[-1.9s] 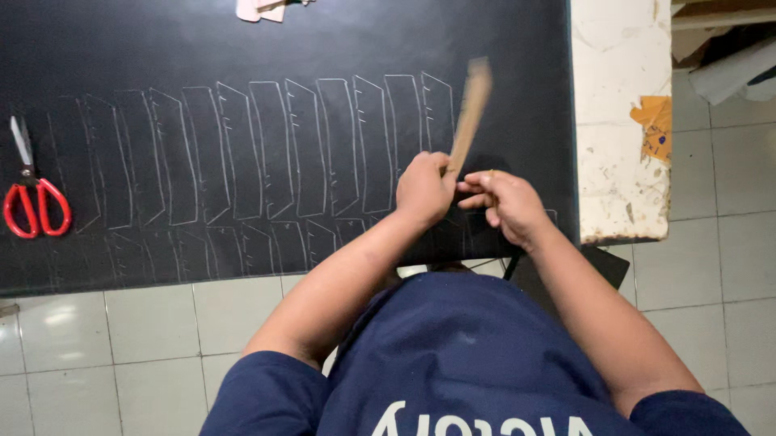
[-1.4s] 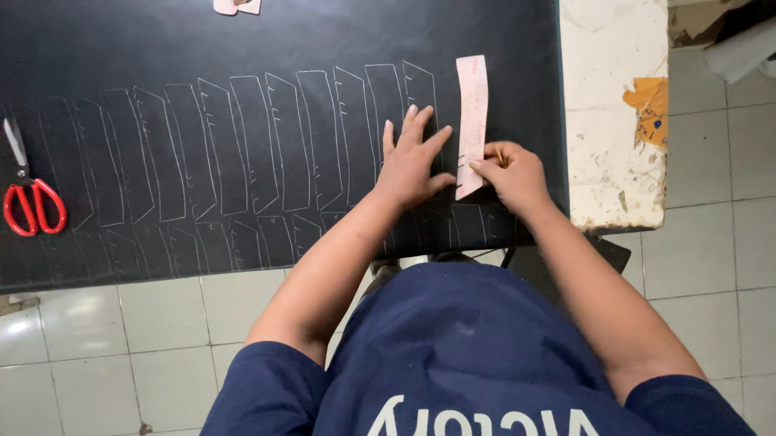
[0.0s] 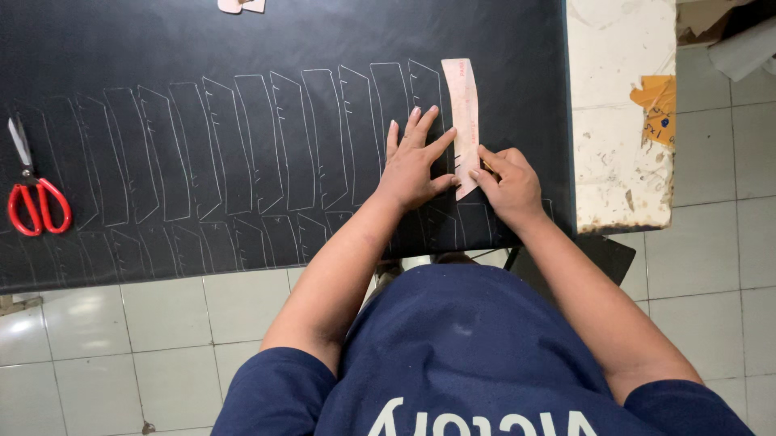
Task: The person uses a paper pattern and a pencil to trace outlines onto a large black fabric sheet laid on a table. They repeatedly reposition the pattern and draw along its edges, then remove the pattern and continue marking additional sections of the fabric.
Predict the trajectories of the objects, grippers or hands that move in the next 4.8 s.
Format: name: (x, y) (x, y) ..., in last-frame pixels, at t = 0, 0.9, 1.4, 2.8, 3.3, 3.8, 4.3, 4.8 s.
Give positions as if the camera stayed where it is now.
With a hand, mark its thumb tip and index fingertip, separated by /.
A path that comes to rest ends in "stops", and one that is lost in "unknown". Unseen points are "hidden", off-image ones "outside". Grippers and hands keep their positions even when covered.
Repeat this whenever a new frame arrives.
thin gold pencil: hidden (489, 164) (457, 147) hidden hidden (500, 182) (473, 200) (470, 188)
left hand: (455, 184)/(455, 131) (451, 184)/(461, 154) (471, 186)/(464, 161) (473, 171)/(468, 160) (466, 174)/(473, 151) (460, 178)/(468, 141) (460, 182)/(469, 143) (456, 161)/(470, 141)
right hand: (475, 172)/(478, 150) (478, 162)/(479, 150) (455, 133)/(459, 135) (450, 45)/(454, 45) (482, 75)/(485, 75) (496, 183)/(495, 181) (473, 205)/(471, 201) (472, 191)/(470, 187)

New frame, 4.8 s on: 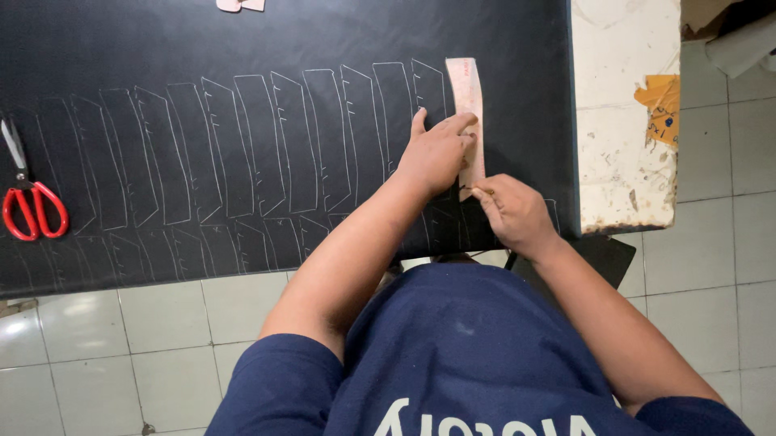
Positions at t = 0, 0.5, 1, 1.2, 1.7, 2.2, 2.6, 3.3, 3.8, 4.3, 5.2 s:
pale pink notched paper pattern: (472, 126) (471, 128) (470, 126) (470, 127) (515, 110) (507, 126) (503, 125) (507, 114) (511, 110) (504, 114) (507, 130)
thin gold pencil: (474, 189) (476, 168) hidden hidden hidden hidden hidden hidden hidden hidden hidden
left hand: (459, 161)/(473, 141) (458, 149)/(471, 147) (454, 148)/(467, 147) (457, 155)/(469, 141) (483, 151)/(480, 143) (483, 174)/(484, 121) (485, 182)/(488, 130) (412, 196)/(413, 162) (363, 208)/(361, 176) (318, 204)/(319, 181) (278, 194)/(268, 167)
right hand: (476, 192)/(474, 188) (477, 169)/(476, 166) (483, 159)/(483, 160) (504, 156)/(494, 164) (516, 162)/(498, 168) (517, 165)/(519, 158) (507, 171)/(520, 154) (517, 159)/(529, 141) (513, 149)/(537, 137) (505, 149)/(519, 135) (495, 241)/(501, 242)

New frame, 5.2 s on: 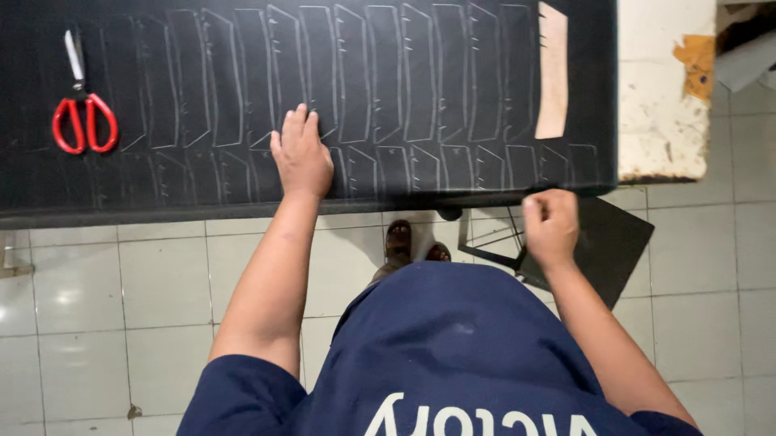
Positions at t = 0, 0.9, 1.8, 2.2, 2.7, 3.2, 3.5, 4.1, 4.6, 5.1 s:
large black fabric sheet: (285, 73) (327, 122) (326, 123) (323, 117) (316, 89) (266, 68) stops
left hand: (319, 142)/(313, 112) (359, 155)/(347, 125) (361, 158)/(349, 125) (401, 170)/(401, 135) (536, 219)/(554, 186) (509, 194)/(526, 157) (384, 144)/(375, 105) (26, 125)/outside outside (31, 106)/(7, 93)
right hand: (530, 199)/(537, 201) (591, 255)/(592, 249) (592, 259)/(595, 253) (587, 258)/(590, 253) (583, 260)/(588, 258) (603, 214)/(611, 207) (522, 172)/(525, 165) (429, 99)/(451, 77) (436, 99)/(461, 80) (441, 105)/(461, 91)

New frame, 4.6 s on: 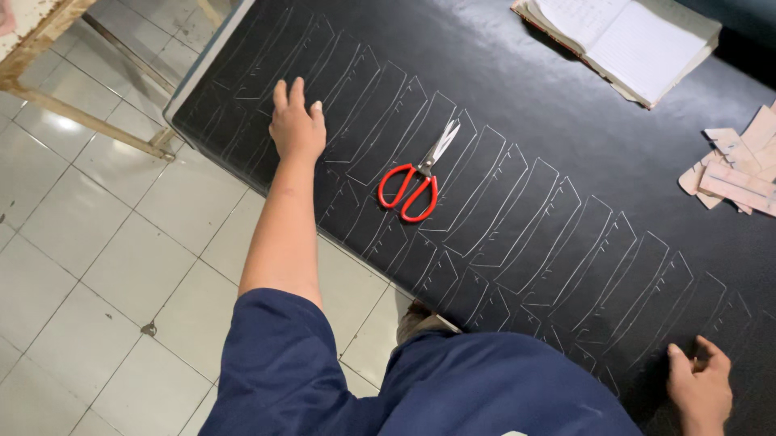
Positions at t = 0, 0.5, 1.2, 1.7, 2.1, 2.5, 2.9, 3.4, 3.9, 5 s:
left hand: (316, 104)/(295, 78) (362, 126)/(353, 105) (427, 161)/(424, 142) (466, 195)/(467, 170) (501, 229)/(507, 201) (508, 238)/(516, 214) (528, 255)/(532, 222) (541, 284)/(560, 257) (562, 293)/(569, 262) (590, 338)/(614, 312)
right hand: (671, 345)/(703, 345) (670, 351)/(695, 352) (671, 352)/(692, 350) (668, 352)/(691, 348) (667, 352)/(691, 348) (666, 350)/(688, 346) (664, 349)/(686, 345) (663, 349)/(685, 345) (655, 352)/(681, 344) (669, 270)/(668, 266)

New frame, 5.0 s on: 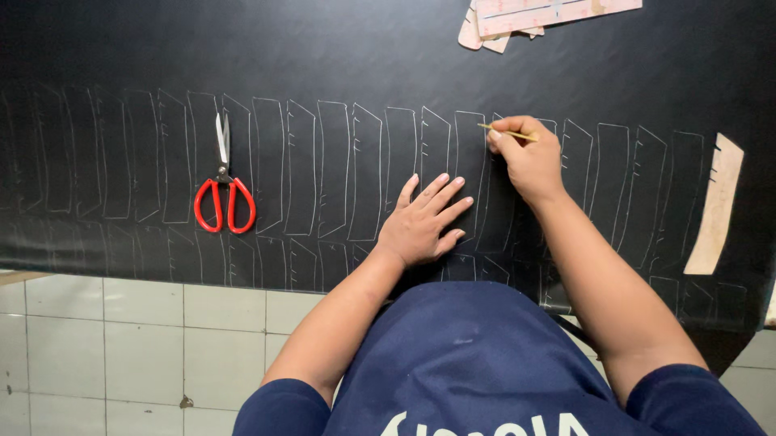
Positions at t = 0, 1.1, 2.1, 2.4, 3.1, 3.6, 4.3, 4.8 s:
thin gold pencil: (509, 133) (493, 142) (457, 260) (470, 261) (431, 132) (431, 136) (395, 252) (387, 215)
left hand: (461, 234)/(469, 199) (438, 221)/(438, 186) (330, 190)/(322, 161) (330, 189)/(322, 159) (335, 190)/(325, 158) stops
right hand: (495, 132)/(494, 127) (474, 139)/(479, 137) (444, 251)/(449, 250) (453, 248)/(461, 252) (417, 123)/(423, 124) (418, 127)/(423, 130) (384, 246)/(386, 244) (372, 209)/(377, 206)

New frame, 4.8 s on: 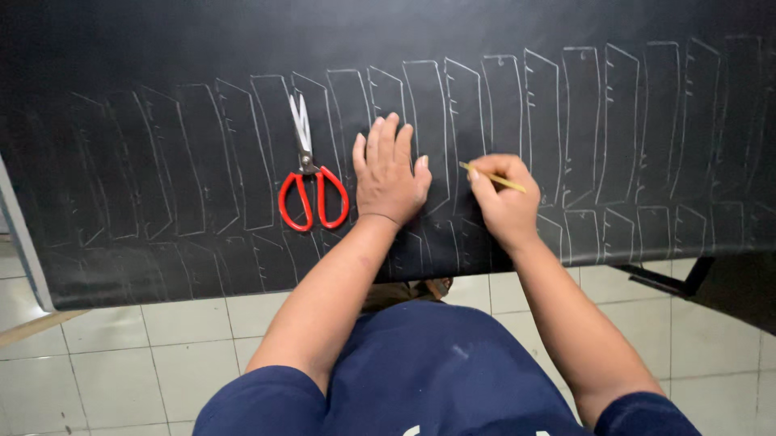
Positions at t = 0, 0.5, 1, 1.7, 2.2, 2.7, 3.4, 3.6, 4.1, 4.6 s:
thin gold pencil: (495, 178) (454, 74) (474, 105) (435, 228) (437, 233) (334, 207) (496, 137) (466, 122) (391, 86) (398, 144)
red-handled scissors: (308, 168) (308, 168) (308, 168) (308, 168) (308, 168) (313, 168) (486, 117) stops
large black fabric sheet: (400, 119) (400, 119) (400, 119) (400, 119) (400, 119) (400, 119) (393, 107) (392, 107) (385, 115) (376, 114)
left hand: (424, 161)/(407, 126) (426, 163)/(408, 126) (428, 167)/(411, 127) (157, 132)/(111, 114) (165, 133)/(119, 113) (168, 129)/(120, 110) (170, 129)/(122, 110) (171, 132)/(123, 113) (174, 135)/(124, 116) (177, 143)/(126, 119)
right hand: (476, 174)/(481, 169) (437, 68)/(441, 67) (453, 100)/(461, 96) (419, 221)/(425, 220) (424, 222)/(428, 223) (317, 215)/(347, 194) (475, 143)/(494, 145) (427, 94)/(427, 104) (383, 82)/(379, 75) (390, 133)/(385, 134)

